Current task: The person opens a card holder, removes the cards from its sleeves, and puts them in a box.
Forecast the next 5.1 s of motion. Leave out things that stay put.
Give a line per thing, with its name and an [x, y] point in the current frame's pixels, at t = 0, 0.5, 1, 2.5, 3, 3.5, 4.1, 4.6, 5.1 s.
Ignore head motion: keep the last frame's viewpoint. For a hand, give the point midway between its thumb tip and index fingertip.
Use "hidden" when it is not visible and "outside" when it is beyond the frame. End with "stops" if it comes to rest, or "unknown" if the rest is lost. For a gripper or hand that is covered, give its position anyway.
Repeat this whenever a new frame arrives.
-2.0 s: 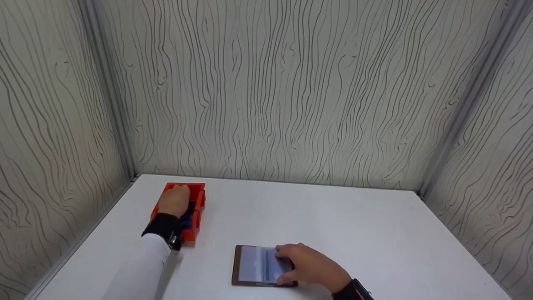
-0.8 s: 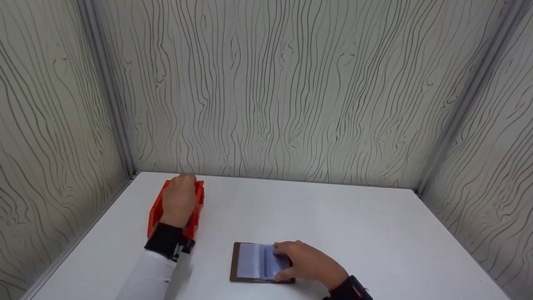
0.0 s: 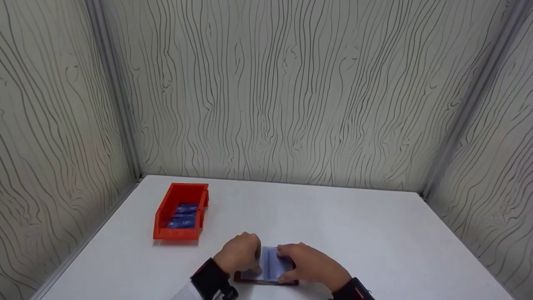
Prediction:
brown card holder with clear sleeves: [266, 266] [266, 265] [266, 266] [265, 265] [249, 267] [249, 267] [266, 266] stops
left hand: [265, 272] [262, 273] [261, 273] [243, 255] [241, 257] unknown
right hand: [285, 275] [284, 275] [282, 277] [271, 258] [262, 272] [261, 273] [266, 249] [287, 272] [287, 275]

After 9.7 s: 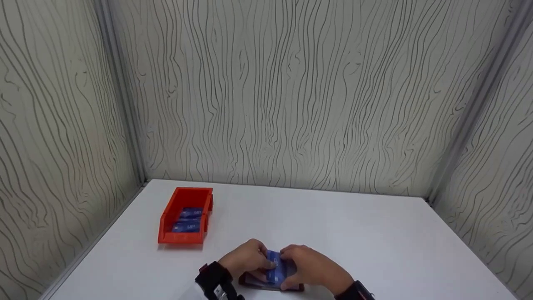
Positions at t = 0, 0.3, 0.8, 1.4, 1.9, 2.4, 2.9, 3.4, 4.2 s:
blue card: [276, 268] [275, 267] [274, 268] [273, 267] [272, 267] [271, 266] [271, 266] [267, 263] [253, 240]
left hand: [278, 270] [276, 269] [276, 269] [277, 268] [277, 268] [275, 267] [276, 268] [272, 264] [260, 243]

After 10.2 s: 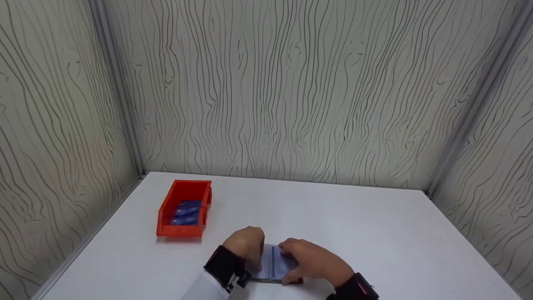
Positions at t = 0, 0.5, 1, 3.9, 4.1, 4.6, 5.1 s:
brown card holder with clear sleeves: [272, 264] [272, 263] [271, 263] [256, 263] [256, 263] [256, 263] [269, 263]
right hand: [287, 275] [289, 276] [291, 274] [267, 273] [266, 275] [266, 275] [280, 265]

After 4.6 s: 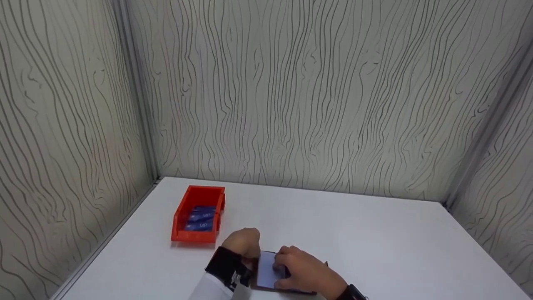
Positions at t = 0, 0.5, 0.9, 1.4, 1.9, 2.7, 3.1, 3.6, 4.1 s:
brown card holder with clear sleeves: [270, 272] [283, 273] [284, 275] [283, 275] [281, 275] stops
right hand: [280, 285] [294, 275] [308, 284] [306, 285] [300, 285] [301, 286] [303, 285] [302, 286] [299, 284]

